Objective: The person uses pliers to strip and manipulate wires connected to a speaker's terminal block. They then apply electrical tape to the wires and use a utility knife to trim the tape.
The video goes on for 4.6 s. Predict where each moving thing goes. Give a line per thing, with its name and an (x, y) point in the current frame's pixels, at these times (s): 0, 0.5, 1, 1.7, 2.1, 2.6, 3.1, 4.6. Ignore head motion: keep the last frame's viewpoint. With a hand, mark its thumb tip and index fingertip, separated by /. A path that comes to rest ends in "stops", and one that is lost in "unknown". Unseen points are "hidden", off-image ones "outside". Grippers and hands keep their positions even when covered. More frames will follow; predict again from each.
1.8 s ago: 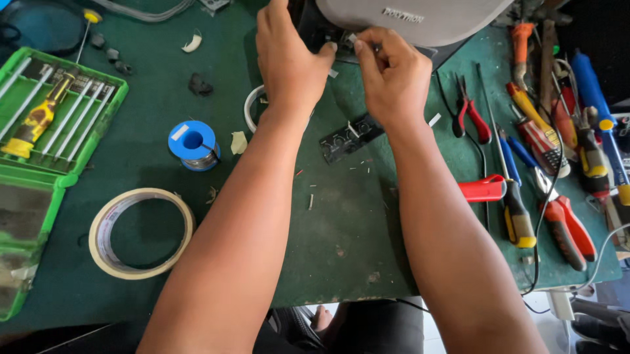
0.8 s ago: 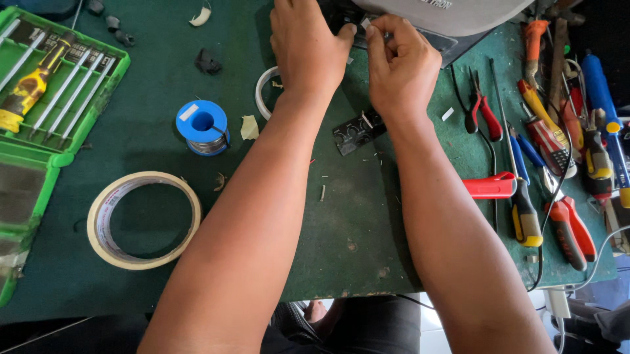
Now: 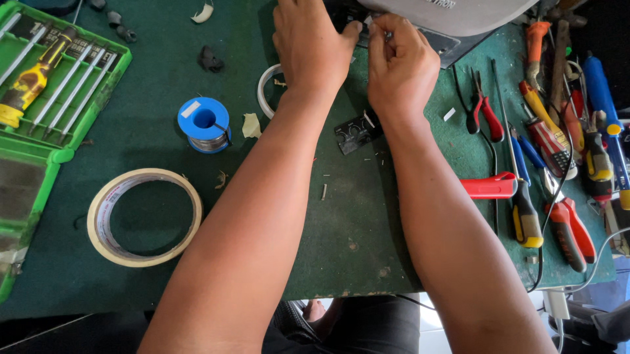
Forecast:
gray and black speaker: (438, 15) (438, 15) (438, 15) (438, 15) (438, 15) (438, 15) (438, 15) outside
small piece of white tape: (369, 21) (369, 23) (368, 21) (368, 19) (368, 20) (370, 16) (372, 18) (391, 31)
left hand: (357, 23)/outside (356, 23)/outside (356, 22)/outside (361, 18)/outside (361, 20)/outside (363, 16)/outside (364, 16)/outside (403, 29)/outside
right hand: (378, 29)/(375, 26) (378, 30)/(376, 27) (378, 28)/(374, 28) (376, 28)/(374, 25) (392, 47)/(391, 29) (375, 49)/(373, 18) (391, 41)/(390, 14) (523, 25)/(515, 17)

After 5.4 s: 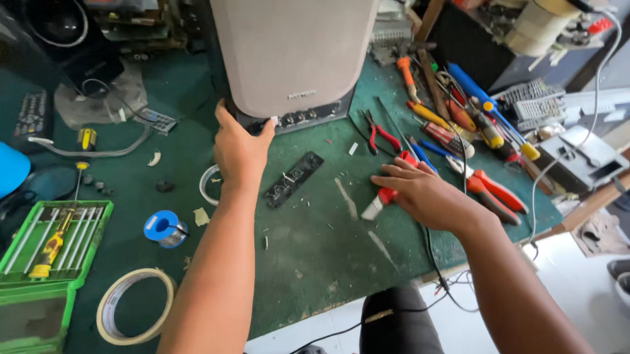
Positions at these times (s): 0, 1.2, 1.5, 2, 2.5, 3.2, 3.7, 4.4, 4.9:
red utility knife: (388, 193) (266, 177) (266, 177) (264, 179) (268, 177) (268, 177) (267, 177) (267, 177) (273, 178)
right hand: (396, 198)/(375, 181) (268, 153)/(265, 149) (272, 153)/(268, 146) (280, 150)/(275, 151) (280, 147)/(279, 136) stops

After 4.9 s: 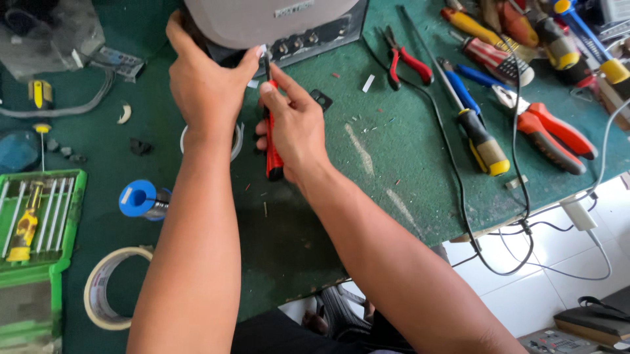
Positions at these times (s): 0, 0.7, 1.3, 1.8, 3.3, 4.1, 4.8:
red utility knife: (271, 123) (272, 122) (273, 121) (274, 121) (277, 119) (311, 48) (310, 50)
left hand: (255, 48)/(183, 14) (256, 50)/(181, 14) (255, 49)/(185, 13) (256, 50)/(184, 12) (256, 51)/(182, 12) (246, 48)/(170, 9) (253, 53)/(178, 13)
right hand: (266, 86)/(270, 67) (267, 87)/(272, 67) (267, 88)/(271, 69) (267, 90)/(273, 71) (276, 86)/(269, 66) (297, 51)/(291, 44) (293, 55)/(292, 47)

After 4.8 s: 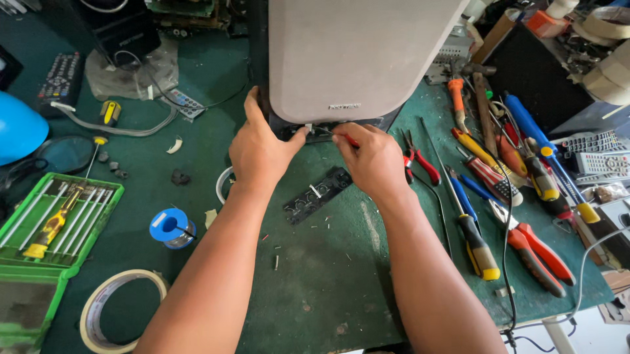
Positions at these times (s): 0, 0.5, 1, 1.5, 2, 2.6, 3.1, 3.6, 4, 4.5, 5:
red utility knife: (349, 141) (347, 141) (351, 143) (353, 142) (352, 143) (352, 146) (354, 143) (352, 140) (350, 155) (347, 142) (344, 145)
right hand: (335, 141)/(335, 134) (332, 139)/(330, 133) (331, 141)/(330, 136) (337, 140)/(334, 133) (333, 137)/(330, 132) (332, 144)/(333, 139) (340, 137)/(339, 133) (337, 141)/(338, 134) (334, 158)/(333, 147) (339, 143)/(335, 137) (337, 143)/(335, 140)

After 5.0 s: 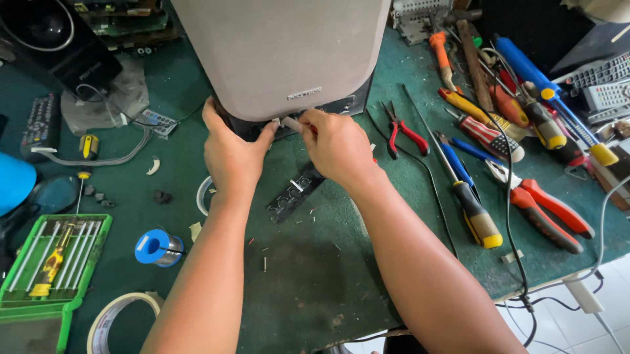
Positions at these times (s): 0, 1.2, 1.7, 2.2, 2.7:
red utility knife: (313, 133) (323, 148) (326, 140) (318, 139) (323, 133)
left hand: (273, 124)/(214, 97) (269, 149)/(224, 137) (256, 154)/(262, 151) (275, 159)/(273, 133) (262, 149)/(264, 143)
right hand: (305, 133)/(304, 129) (306, 151)/(302, 148) (311, 142)/(309, 137) (304, 144)/(298, 138) (308, 137)/(304, 130)

